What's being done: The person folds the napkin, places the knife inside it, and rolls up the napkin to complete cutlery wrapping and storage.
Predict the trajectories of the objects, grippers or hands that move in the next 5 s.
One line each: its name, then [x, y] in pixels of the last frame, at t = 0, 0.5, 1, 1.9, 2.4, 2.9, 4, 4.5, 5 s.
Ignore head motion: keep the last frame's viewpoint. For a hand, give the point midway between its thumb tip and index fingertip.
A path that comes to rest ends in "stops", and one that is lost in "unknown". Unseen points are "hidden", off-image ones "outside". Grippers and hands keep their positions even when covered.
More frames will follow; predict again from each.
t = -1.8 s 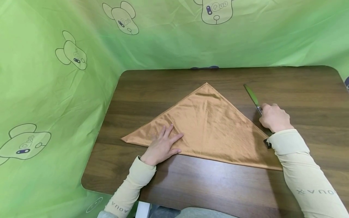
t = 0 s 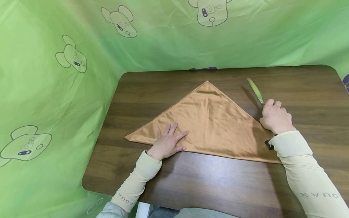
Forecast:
iridescent table knife with patterned handle: [263, 104] [262, 103] [260, 105] [253, 113] [243, 117] [235, 121] [218, 136] [214, 139] [210, 141]
right hand: [273, 113] [272, 114] [270, 114] [264, 118] [256, 123] [248, 127] [229, 138] [225, 141] [220, 144]

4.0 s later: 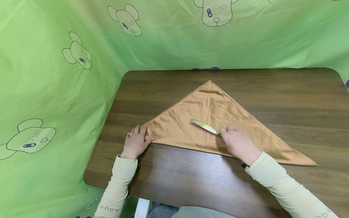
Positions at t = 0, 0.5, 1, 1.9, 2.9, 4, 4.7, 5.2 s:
iridescent table knife with patterned handle: [219, 134] [215, 137] [212, 139] [210, 144] [212, 146] [214, 142] stops
left hand: [152, 133] [153, 133] [152, 133] [152, 133] [153, 133] [153, 133] [163, 136] [164, 135]
right hand: [230, 137] [227, 140] [221, 143] [218, 147] [220, 148] [234, 143] [251, 146] [249, 146]

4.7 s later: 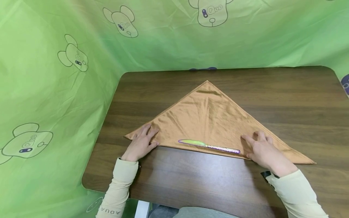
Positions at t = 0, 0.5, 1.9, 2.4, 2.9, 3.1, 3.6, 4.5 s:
orange satin napkin: [207, 124] [207, 123] [209, 111] stops
left hand: [161, 137] [163, 136] [163, 123] [135, 115] [124, 116] [128, 116] [137, 116] [136, 115]
right hand: [250, 146] [247, 145] [246, 128] stops

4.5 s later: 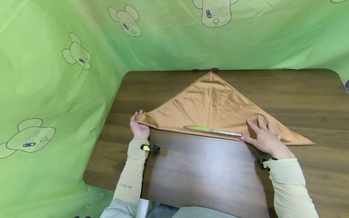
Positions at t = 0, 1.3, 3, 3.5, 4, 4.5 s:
left hand: [138, 114] [137, 110] [140, 103] [146, 101] [151, 98] [158, 96]

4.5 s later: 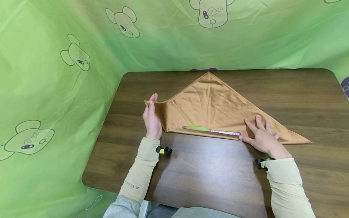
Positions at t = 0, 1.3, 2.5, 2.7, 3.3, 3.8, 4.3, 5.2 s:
left hand: [156, 97] [175, 98] [193, 101] [196, 101] [207, 101] [213, 102] [221, 103] [231, 105]

